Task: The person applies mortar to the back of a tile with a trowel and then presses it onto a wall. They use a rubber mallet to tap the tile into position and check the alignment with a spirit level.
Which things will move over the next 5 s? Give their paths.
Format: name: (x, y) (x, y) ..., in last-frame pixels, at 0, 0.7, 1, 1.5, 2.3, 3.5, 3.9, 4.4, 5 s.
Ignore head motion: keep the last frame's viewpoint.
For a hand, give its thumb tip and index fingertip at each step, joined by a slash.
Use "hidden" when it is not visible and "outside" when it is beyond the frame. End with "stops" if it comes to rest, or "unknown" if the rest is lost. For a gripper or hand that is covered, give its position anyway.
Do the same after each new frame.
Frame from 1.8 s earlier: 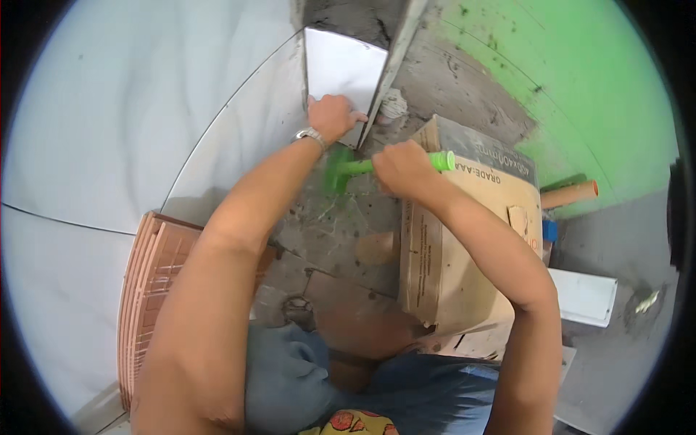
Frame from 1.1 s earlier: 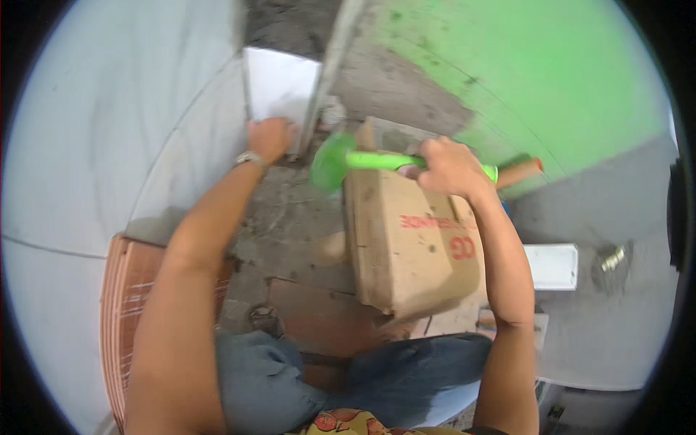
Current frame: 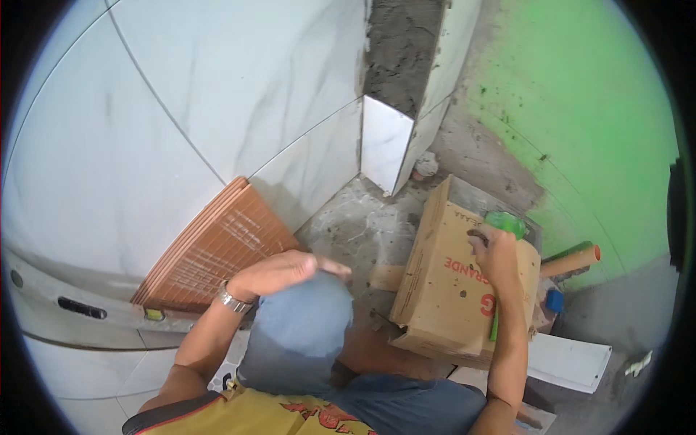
silver spirit level: (114, 312) (114, 312) (114, 312) (122, 323) (328, 36) (195, 137) stops
thin stack of white tiles with terracotta backs: (217, 250) (217, 250) (217, 250) (217, 250) (217, 250) (252, 291) (272, 369) outside outside
left hand: (318, 253)/(341, 259) (341, 280)/(340, 290) (220, 327)/(211, 322) (164, 308)/(156, 319) (192, 274)/(211, 296) (221, 299)/(232, 298) (259, 381)/(273, 372) outside outside
right hand: (482, 245)/(480, 232) (409, 295)/(407, 289) (358, 411)/(362, 406) outside/(340, 423) (376, 99)/(395, 86) (308, 213)/(314, 228) (305, 244)/(316, 253) (189, 414)/(211, 410) (160, 413)/(172, 412)

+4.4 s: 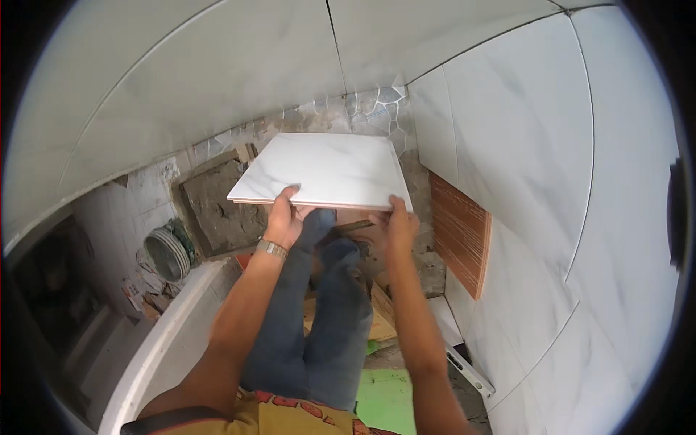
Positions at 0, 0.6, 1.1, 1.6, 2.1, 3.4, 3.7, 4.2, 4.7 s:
thin stack of white tiles with terracotta backs: (324, 174) (328, 121) (323, 103) (330, 89) (337, 88) (327, 87) stops
thicker stack of white tiles with terracotta backs: (460, 231) (460, 231) (460, 231) (460, 231) (460, 231) (444, 246) (420, 250) (349, 233) (334, 151)
left hand: (297, 187)/(303, 185) (304, 124)/(310, 125) (300, 103)/(306, 103) (275, 97)/(274, 98) (276, 104)/(282, 106) (458, 206)/(442, 185) (420, 210)/(414, 190) (297, 223)/(285, 209) (261, 169)/(262, 164)
right hand: (396, 197)/(388, 201) (392, 102)/(388, 111) (392, 79)/(387, 90) (384, 70)/(388, 73) (378, 86)/(377, 93) (453, 288)/(446, 283) (436, 294)/(430, 289) (413, 276)/(409, 274) (393, 144)/(393, 148)

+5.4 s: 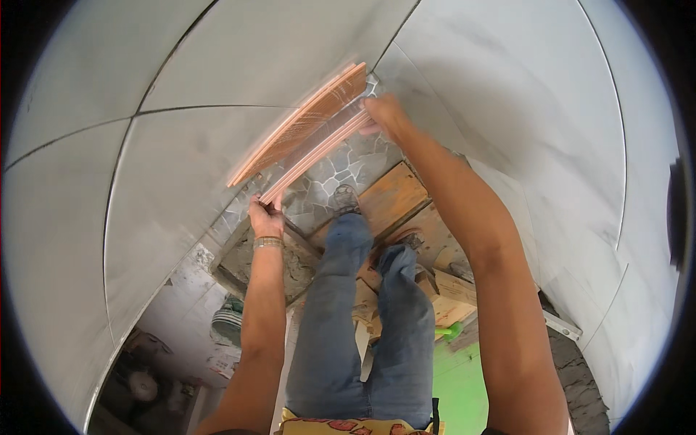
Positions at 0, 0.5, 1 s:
thicker stack of white tiles with terracotta backs: (315, 150) (305, 135) (288, 134)
left hand: (255, 194)/(261, 192) (240, 182)/(249, 179) (268, 183)/(279, 191)
right hand: (361, 101)/(361, 108) (350, 87)/(356, 88) (408, 280)/(411, 281)

